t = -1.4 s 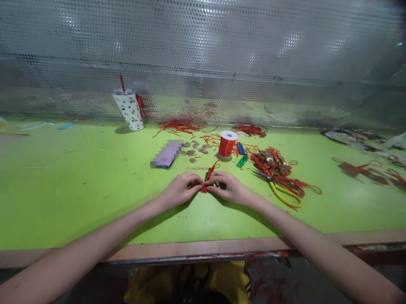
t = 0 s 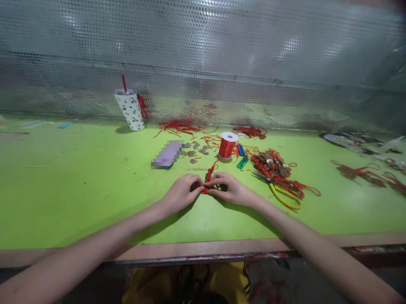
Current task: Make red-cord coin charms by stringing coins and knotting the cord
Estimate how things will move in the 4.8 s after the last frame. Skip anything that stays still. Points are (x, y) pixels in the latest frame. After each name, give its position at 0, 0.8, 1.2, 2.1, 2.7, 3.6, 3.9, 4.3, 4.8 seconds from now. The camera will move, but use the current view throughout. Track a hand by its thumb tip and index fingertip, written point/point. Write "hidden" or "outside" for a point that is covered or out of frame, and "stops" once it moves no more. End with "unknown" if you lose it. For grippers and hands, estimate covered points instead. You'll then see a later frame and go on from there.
left hand: (204, 187)/(202, 190) (204, 187)/(203, 190) (203, 188)/(205, 191) (204, 186)/(206, 185) (204, 186)/(205, 183) (204, 186)/(206, 183) (205, 186)/(206, 182) (203, 186)/(206, 183) (203, 189)/(205, 188)
right hand: (207, 192)/(203, 188) (207, 193)/(202, 189) (207, 193)/(202, 189) (206, 193)/(202, 190) (206, 193)/(202, 189) (210, 188)/(210, 190) (209, 189)/(209, 191) (211, 186)/(213, 190) (214, 184)/(214, 187)

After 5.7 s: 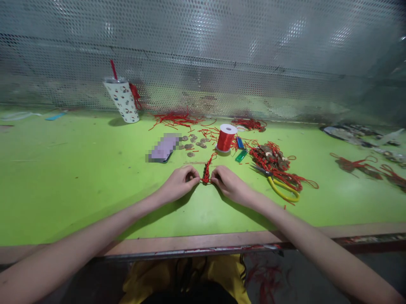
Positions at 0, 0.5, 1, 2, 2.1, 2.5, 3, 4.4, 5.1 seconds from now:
red-cord coin charm: (206, 172) (206, 173) (208, 173) (205, 179) (205, 179) (203, 179) (203, 180) (202, 179) (205, 178)
left hand: (200, 179)/(199, 181) (201, 182)/(203, 184) (205, 180)/(204, 183) (206, 183)/(206, 181) (205, 183)/(205, 182) (205, 183)/(207, 182) (204, 183)/(205, 184) (208, 183)/(207, 182) (204, 179)/(204, 180)
right hand: (212, 178)/(214, 182) (212, 179)/(209, 180) (206, 184)/(204, 186) (208, 181)/(208, 182) (209, 181)/(209, 182) (208, 181)/(208, 181) (209, 179)/(208, 178) (207, 177)/(209, 182) (210, 172)/(212, 177)

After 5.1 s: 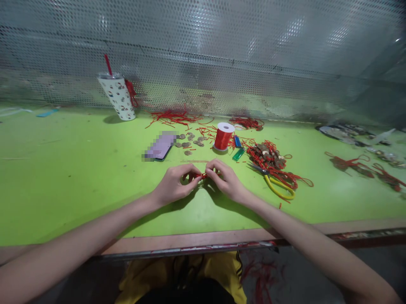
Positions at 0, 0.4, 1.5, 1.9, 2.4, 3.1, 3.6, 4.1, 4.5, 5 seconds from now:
red-cord coin charm: (202, 177) (202, 179) (202, 175) (196, 162) (198, 166) (197, 167) (200, 170) stops
yellow-handled scissors: (271, 180) (271, 180) (236, 176) (220, 174) (206, 174) (209, 176) (215, 178) (216, 177) (214, 177) (224, 176)
left hand: (201, 178)/(201, 178) (200, 180)/(202, 182) (197, 173)/(197, 174) (193, 159)/(191, 161) (195, 162)/(194, 163) (195, 163)/(195, 164) (197, 163)/(195, 164) (199, 165)/(197, 166) (198, 166)/(197, 167) (195, 162)/(193, 163)

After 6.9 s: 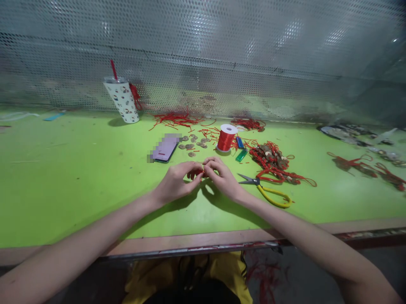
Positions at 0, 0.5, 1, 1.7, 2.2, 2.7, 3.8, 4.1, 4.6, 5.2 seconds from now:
red-cord coin charm: (202, 173) (203, 176) (207, 181) (205, 180) (202, 176) stops
green lighter: (241, 155) (241, 155) (233, 155) (224, 154) (216, 167) (212, 171) stops
right hand: (204, 167)/(206, 175) (201, 168)/(203, 178) (236, 148)/(245, 146) (223, 159)/(221, 158) (211, 169)/(217, 173) (207, 175)/(213, 177) stops

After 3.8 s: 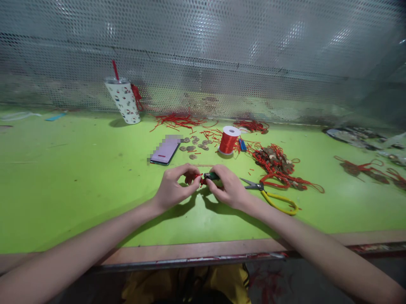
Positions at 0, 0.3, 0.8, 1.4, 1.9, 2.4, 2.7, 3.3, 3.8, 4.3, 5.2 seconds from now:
red-cord coin charm: (202, 181) (202, 181) (202, 180) (202, 180) (205, 182) (206, 182) (206, 183) (205, 184) (207, 185) stops
green lighter: (213, 177) (213, 176) (213, 177) (212, 177) (220, 167) (227, 163) (232, 167) (246, 178) stops
right hand: (207, 181)/(213, 182) (207, 181)/(213, 182) (206, 181)/(213, 182) (206, 181)/(213, 182) (214, 168)/(217, 175) (225, 158)/(229, 166) (228, 164)/(237, 166) (208, 177)/(204, 174) (210, 173)/(207, 174) (211, 172)/(207, 173) (212, 169)/(210, 173)

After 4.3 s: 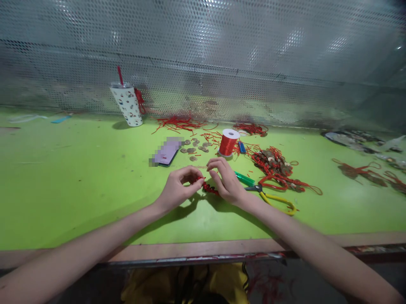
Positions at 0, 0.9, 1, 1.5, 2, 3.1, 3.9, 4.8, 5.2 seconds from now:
red-cord coin charm: (207, 187) (208, 187) (207, 187) (206, 185) (206, 185) (210, 175) (205, 179) (209, 182) (210, 183)
left hand: (205, 180)/(204, 180) (205, 180)/(203, 180) (205, 180)/(203, 180) (205, 180)/(204, 180) (205, 181)/(204, 180) (199, 167)/(202, 170) (204, 168)/(206, 174) (204, 176)/(207, 175) (206, 178)/(204, 178)
right hand: (211, 173)/(207, 174) (212, 171)/(210, 174) (211, 171)/(210, 175) (207, 176)/(206, 179) (206, 176)/(207, 182) (208, 170)/(206, 173) (203, 178)/(198, 176) (207, 172)/(205, 176) (206, 174)/(205, 175)

